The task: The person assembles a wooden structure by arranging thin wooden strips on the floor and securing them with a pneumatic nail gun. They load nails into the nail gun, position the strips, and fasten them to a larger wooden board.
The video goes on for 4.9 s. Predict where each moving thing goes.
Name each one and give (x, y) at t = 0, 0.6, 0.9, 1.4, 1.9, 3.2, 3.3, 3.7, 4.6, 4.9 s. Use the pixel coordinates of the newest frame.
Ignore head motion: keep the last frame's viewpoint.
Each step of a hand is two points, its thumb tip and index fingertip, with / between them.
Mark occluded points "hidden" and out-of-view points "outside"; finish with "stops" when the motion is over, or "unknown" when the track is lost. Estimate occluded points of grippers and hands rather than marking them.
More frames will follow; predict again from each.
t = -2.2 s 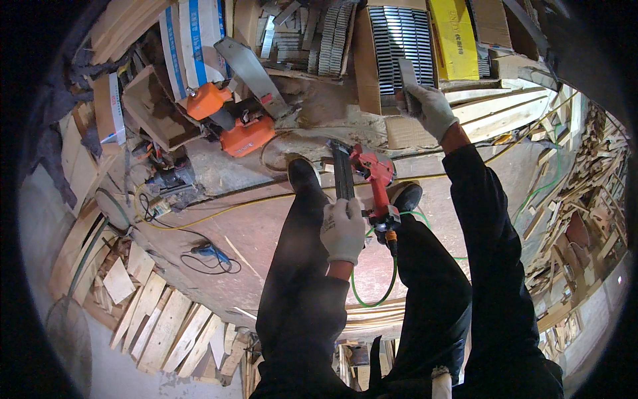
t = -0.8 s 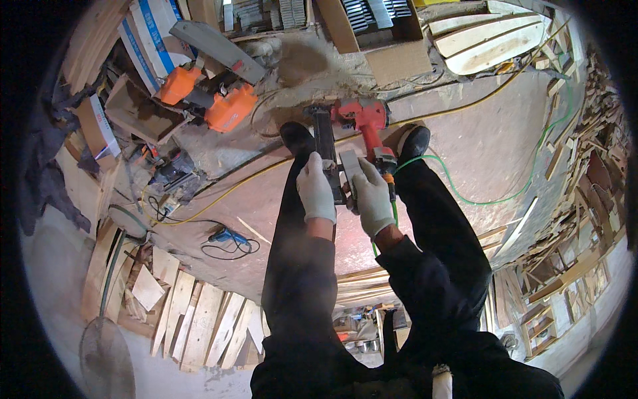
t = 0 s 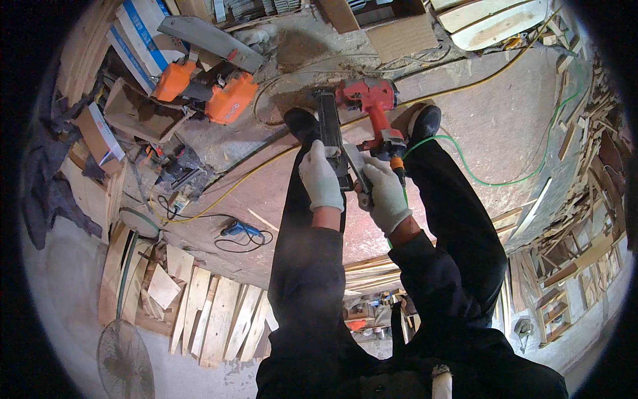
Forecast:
grey strip of nails: (356, 166) (339, 171) (340, 176) (360, 156) (356, 161) (339, 135) (338, 134) (327, 104) stops
right hand: (360, 176)/(356, 167) (350, 178)/(349, 162) (343, 195)/(345, 167) (362, 177)/(361, 170) (363, 163)/(361, 155) (357, 147)/(356, 138) (356, 145)/(354, 136) (343, 146)/(339, 143) outside (373, 2)/outside

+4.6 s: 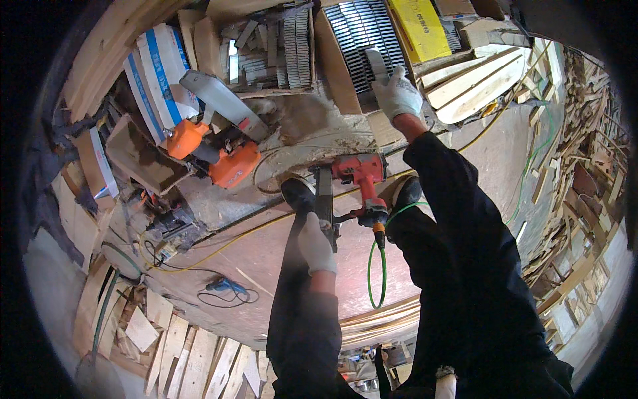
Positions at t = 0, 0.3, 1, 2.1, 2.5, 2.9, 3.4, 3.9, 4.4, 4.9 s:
grey strip of nails: (377, 66) (376, 70) (335, 191) (349, 241) (346, 240) (338, 226) (332, 214) stops
left hand: (308, 214)/(328, 223) (309, 213)/(329, 224) (307, 214)/(324, 223) (308, 218)/(327, 229) (309, 218)/(326, 228) (309, 217)/(325, 226) (311, 217)/(326, 224) (314, 224)/(327, 228) stops
right hand: (376, 82)/(398, 72) (375, 87)/(386, 83) (350, 205)/(353, 198) (357, 256)/(362, 244) (354, 252)/(356, 242) (346, 227)/(346, 220) (350, 223)/(350, 215) (350, 218)/(350, 209) (362, 193)/(369, 186) (369, 184)/(369, 190)

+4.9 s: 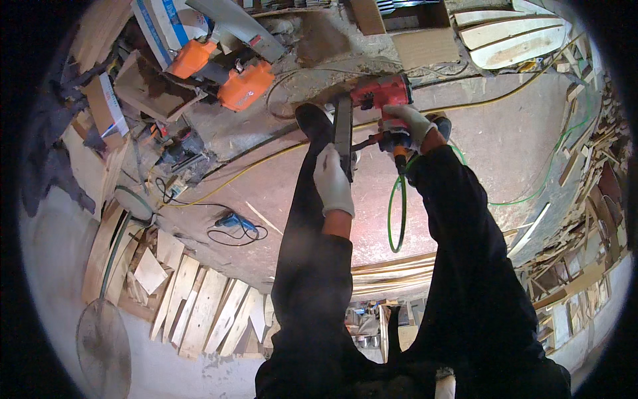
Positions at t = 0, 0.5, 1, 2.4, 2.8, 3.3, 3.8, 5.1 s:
red pneumatic nail gun: (387, 108) (513, 193) (544, 398) (422, 327) (430, 322) (436, 317) (451, 324) (515, 304)
green air hose: (503, 202) (503, 202) (359, 253) (481, 202) (516, 219) (505, 239) (481, 240) (522, 269)
left hand: (330, 150)/(336, 145) (418, 307)/(410, 277) (420, 314)/(426, 308) (562, 267)/(565, 262) (562, 294)/(560, 293) (536, 312)/(539, 307) (519, 310)/(520, 306) (536, 317)/(538, 314)
right hand: (392, 108)/(391, 115) (515, 206)/(507, 209) outside/(545, 395) (421, 344)/(417, 344) (455, 327)/(451, 327) (439, 326)/(434, 325) (462, 321)/(460, 317) (515, 307)/(514, 305)

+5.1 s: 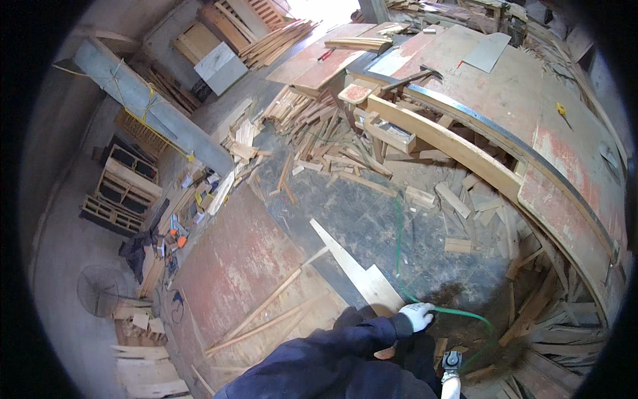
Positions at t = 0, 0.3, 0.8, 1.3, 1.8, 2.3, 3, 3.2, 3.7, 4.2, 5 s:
red pneumatic nail gun: (452, 363) (488, 350) (499, 361) (469, 346) (444, 340) (426, 335) (440, 325) (433, 330) hidden hidden hidden
green air hose: (444, 310) (394, 300) stops
long curved wooden strip: (287, 366) (287, 366) (287, 366) (287, 366) (287, 366) (287, 366) (306, 361) (303, 360) (304, 360) (309, 361) (329, 377)
left hand: (433, 315)/(435, 307) (441, 307)/(443, 299) outside outside outside (356, 381)/(355, 379) (344, 359)/(340, 353) (342, 356)/(339, 350) (354, 357)/(352, 353) (354, 362)/(347, 359) (345, 370)/(347, 365)
right hand: (440, 367)/(446, 366) (479, 368)/(486, 368) (509, 368)/(514, 362) (482, 346)/(484, 339) (458, 344)/(459, 334) (438, 338)/(440, 331) (447, 331)/(447, 323) (433, 323)/(434, 318) (360, 354)/(364, 350) (364, 356)/(369, 353) (370, 351)/(372, 346)

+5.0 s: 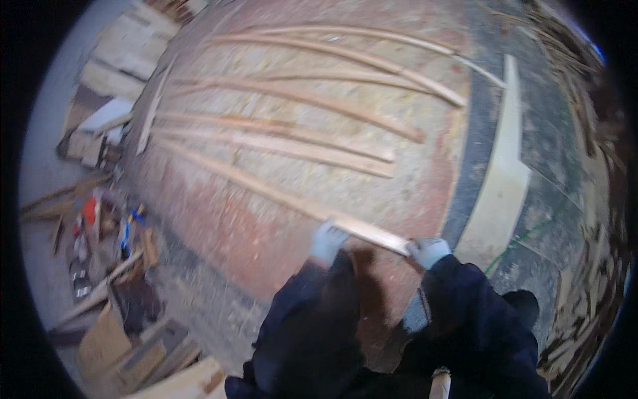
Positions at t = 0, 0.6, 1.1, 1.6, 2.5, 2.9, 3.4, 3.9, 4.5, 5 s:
long curved wooden strip: (284, 197) (255, 194) (262, 200) (261, 201) (254, 189) (253, 110) (371, 120) (375, 173) (331, 208) (285, 222)
left hand: (330, 219)/(341, 216) (334, 213)/(340, 212) (322, 211)/(329, 212) (315, 207)/(324, 203) (286, 191)/(291, 188) (287, 144)/(277, 126) (316, 186)/(315, 152) (286, 192)/(284, 165) (318, 204)/(334, 194) (270, 196)/(282, 185)
right hand: (408, 249)/(414, 244) (418, 239)/(424, 236) (408, 243)/(415, 234) (411, 246)/(422, 236) (411, 247)/(415, 234) (378, 236)/(379, 219) (505, 82)/(465, 69) (533, 154)/(511, 147) (399, 219)/(382, 213) (441, 281)/(441, 247)

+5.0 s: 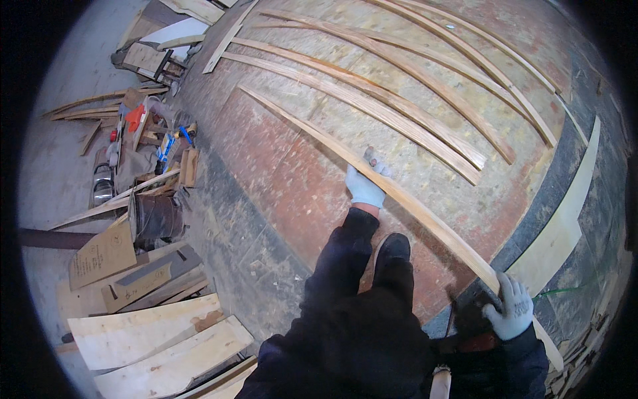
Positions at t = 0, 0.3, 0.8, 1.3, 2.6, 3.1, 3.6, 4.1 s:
long curved wooden strip: (404, 198) (403, 192) (387, 161) (400, 157) (404, 158) (401, 156) (407, 160) (414, 164)
notched tapered plywood board: (558, 229) (558, 229) (558, 229) (559, 239) (561, 233) (574, 216) (566, 208) (560, 197)
left hand: (354, 157)/(371, 150) (344, 143)/(360, 138) (439, 226)/(448, 213) (430, 188)/(435, 179) (434, 189)/(441, 177) (434, 189)/(441, 177) (434, 188)/(442, 177) (461, 208)/(468, 200)
right hand: (492, 306)/(506, 275) (519, 313)/(530, 297) (455, 235)/(458, 225) (528, 286)/(533, 294) (537, 274)/(537, 274) (548, 257)/(547, 255) (530, 256)/(530, 252) (534, 238)/(536, 237)

